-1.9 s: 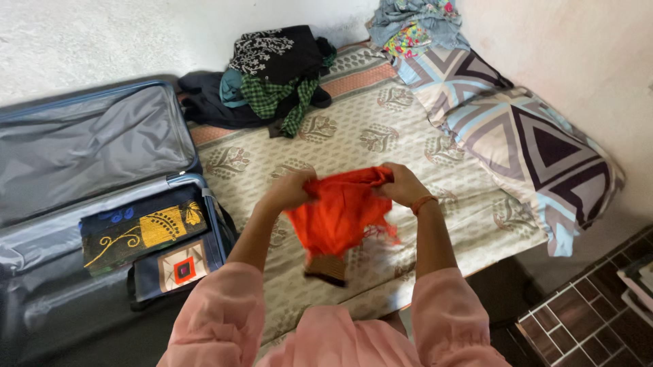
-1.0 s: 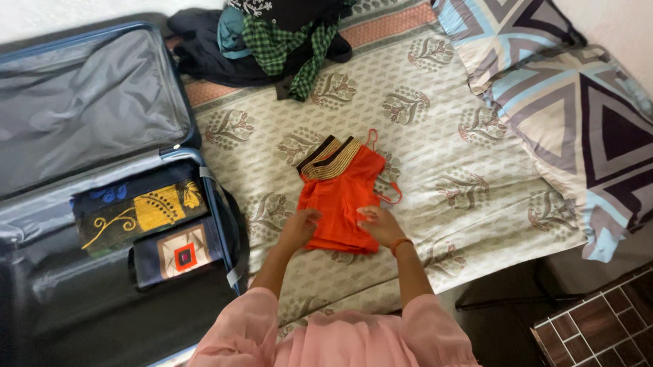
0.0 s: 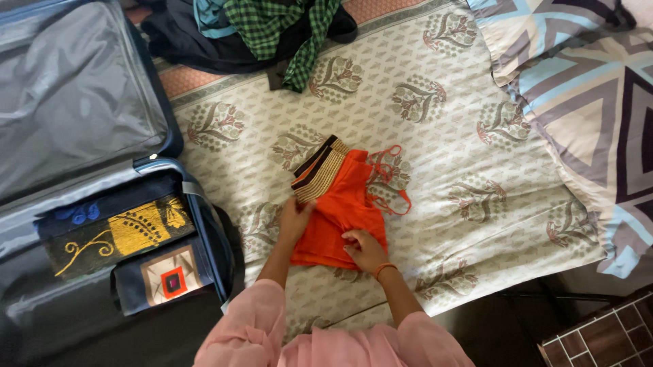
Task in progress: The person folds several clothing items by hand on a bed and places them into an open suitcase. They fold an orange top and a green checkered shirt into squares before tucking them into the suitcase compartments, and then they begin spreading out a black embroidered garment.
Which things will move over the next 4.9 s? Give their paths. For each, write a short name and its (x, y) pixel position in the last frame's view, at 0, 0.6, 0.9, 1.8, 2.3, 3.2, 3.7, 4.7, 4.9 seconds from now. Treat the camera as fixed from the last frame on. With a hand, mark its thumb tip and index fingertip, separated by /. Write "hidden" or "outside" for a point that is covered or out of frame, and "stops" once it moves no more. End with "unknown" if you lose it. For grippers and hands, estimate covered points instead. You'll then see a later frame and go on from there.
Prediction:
orange top with gold trim: (339, 207) (343, 211) (340, 203) (339, 197) (336, 211) (344, 200) (339, 197) (341, 225) (339, 227)
left hand: (313, 201)/(301, 197) (315, 190)/(307, 189) (313, 175)/(310, 164) (314, 228)/(303, 223) (301, 247)/(287, 228) (341, 238)/(350, 190) (309, 181)/(300, 166) (326, 238)/(332, 225) (333, 233)/(335, 210)
right hand: (346, 249)/(344, 238) (371, 175)/(373, 162) (367, 167)/(373, 156) (334, 240)/(338, 210) (377, 230)/(383, 224) (411, 162)/(408, 168) (332, 232)/(331, 205) (344, 234)/(337, 207) (337, 234)/(346, 206)

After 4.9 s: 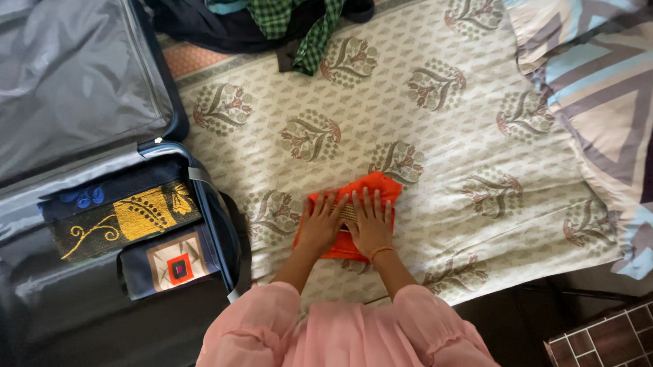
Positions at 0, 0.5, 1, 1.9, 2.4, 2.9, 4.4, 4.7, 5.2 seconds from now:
orange top with gold trim: (348, 214) (349, 215) (345, 228) (347, 225) (352, 224) (341, 231) (368, 285) (368, 278) (346, 287)
left hand: (342, 220)/(345, 197) (339, 233)/(345, 198) (321, 248)/(332, 223) (338, 232)/(339, 198) (329, 235)/(298, 209) (311, 237)/(309, 227) (291, 288)/(296, 263) (294, 289)/(296, 268) (284, 311)/(282, 290)
right hand: (346, 221)/(355, 193) (352, 234)/(356, 193) (361, 254)/(350, 225) (344, 227)/(352, 197) (364, 230)/(405, 212) (367, 231)/(361, 220) (417, 302)/(417, 269) (414, 289)/(412, 259) (387, 283)/(383, 252)

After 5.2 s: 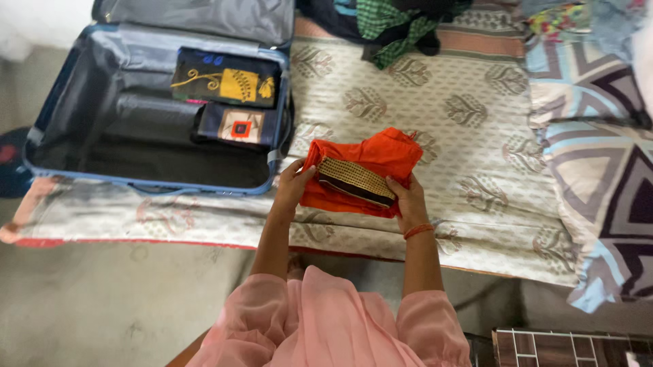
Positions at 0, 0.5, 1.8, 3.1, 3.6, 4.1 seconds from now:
orange top with gold trim: (359, 175) (312, 161) (225, 179) (222, 181) (214, 175) (217, 177)
left hand: (313, 168)/(315, 162) (270, 157)/(273, 150) (208, 185)/(200, 174) (216, 202)/(229, 171) (236, 183)/(236, 165) (281, 173)/(289, 167)
right hand: (389, 178)/(393, 164) (341, 167)/(348, 144) (248, 192)/(273, 170) (237, 198)/(244, 176) (239, 190)/(246, 172) (286, 173)/(290, 158)

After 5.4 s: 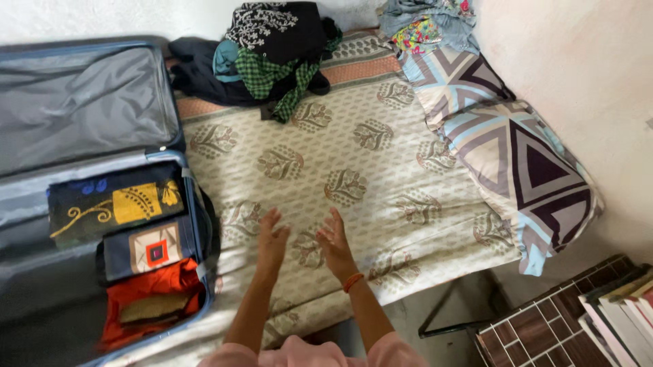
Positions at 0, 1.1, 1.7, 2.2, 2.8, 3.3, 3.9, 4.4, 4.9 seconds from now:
green checkered shirt: (276, 82) (276, 82) (276, 82) (276, 82) (276, 82) (283, 84) (337, 61) (373, 139) (375, 152)
left hand: (287, 229)/(275, 210) (301, 198)/(311, 196) (335, 172)/(343, 172) (333, 158)/(333, 156) (302, 148)/(302, 141) (290, 132)/(282, 125) (367, 178)/(362, 161) (335, 163)/(345, 158) (390, 186)/(397, 165)
right hand: (316, 232)/(333, 208) (331, 188)/(327, 176) (369, 154)/(354, 153) (361, 143)/(349, 144) (335, 144)/(328, 140) (341, 142)/(336, 143) (355, 122)/(345, 131) (386, 176)/(376, 181) (391, 188)/(377, 156)

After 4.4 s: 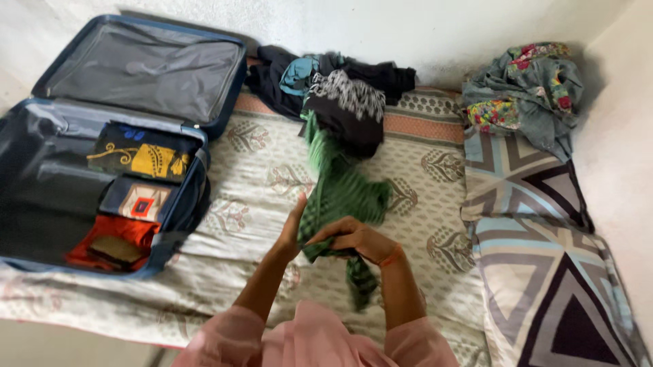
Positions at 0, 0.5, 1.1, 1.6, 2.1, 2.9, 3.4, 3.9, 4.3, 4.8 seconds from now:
green checkered shirt: (342, 199) (327, 211) (370, 225) (374, 219) (413, 192) (423, 202) (361, 245) (270, 78) (312, 200) (340, 225)
left hand: (304, 203)/(322, 203) (329, 253)/(346, 236) (303, 238)/(289, 199) (328, 266)/(327, 212) (338, 246)/(341, 213) (288, 198)/(302, 198) (276, 241)/(277, 238) (125, 163)/(99, 112) (276, 280)/(288, 266) (386, 305)/(386, 297)
right hand: (329, 241)/(316, 241) (331, 254)/(332, 218) (418, 189)/(409, 170) (411, 182)/(405, 168) (446, 178)/(464, 151) (559, 185)/outside (445, 203)/(429, 190) (422, 77)/(435, 46) (412, 203)/(407, 194) (494, 209)/(502, 197)

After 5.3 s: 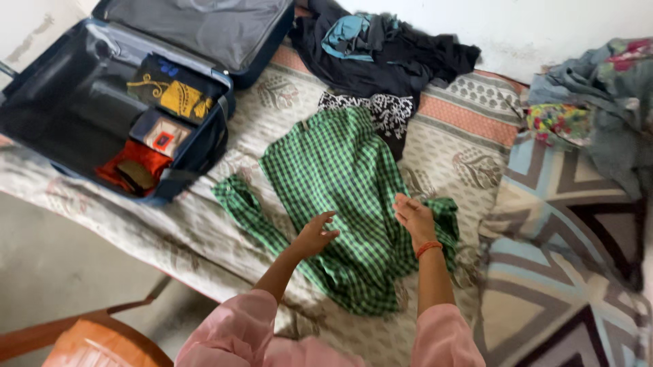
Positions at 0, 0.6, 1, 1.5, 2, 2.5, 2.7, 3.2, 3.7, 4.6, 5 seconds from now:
green checkered shirt: (342, 204) (342, 204) (324, 219) (328, 240) (334, 237) (346, 246) (353, 215) (348, 210) (350, 201) (352, 222) (359, 216)
black garment with white embroidery: (383, 114) (383, 114) (383, 114) (339, 128) (381, 20) (381, 20) (381, 20) (381, 20) (381, 20) hidden hidden
left hand: (336, 231)/(332, 211) (298, 146)/(296, 134) (299, 138)/(293, 128) (281, 160)/(281, 150) (282, 145)/(273, 142) (321, 133)/(316, 132) (360, 100)/(359, 89) (294, 138)/(279, 130) (300, 130)/(297, 122) (375, 261)/(382, 253) (366, 312)/(375, 279)
right hand: (399, 202)/(400, 196) (364, 136)/(368, 130) (323, 138)/(323, 140) (343, 142)/(348, 135) (391, 69)/(398, 65) (413, 195)/(416, 196) (422, 177)/(427, 173) (339, 151)/(336, 145) (335, 173)/(338, 165) (460, 257)/(457, 258) (543, 236)/(549, 235)

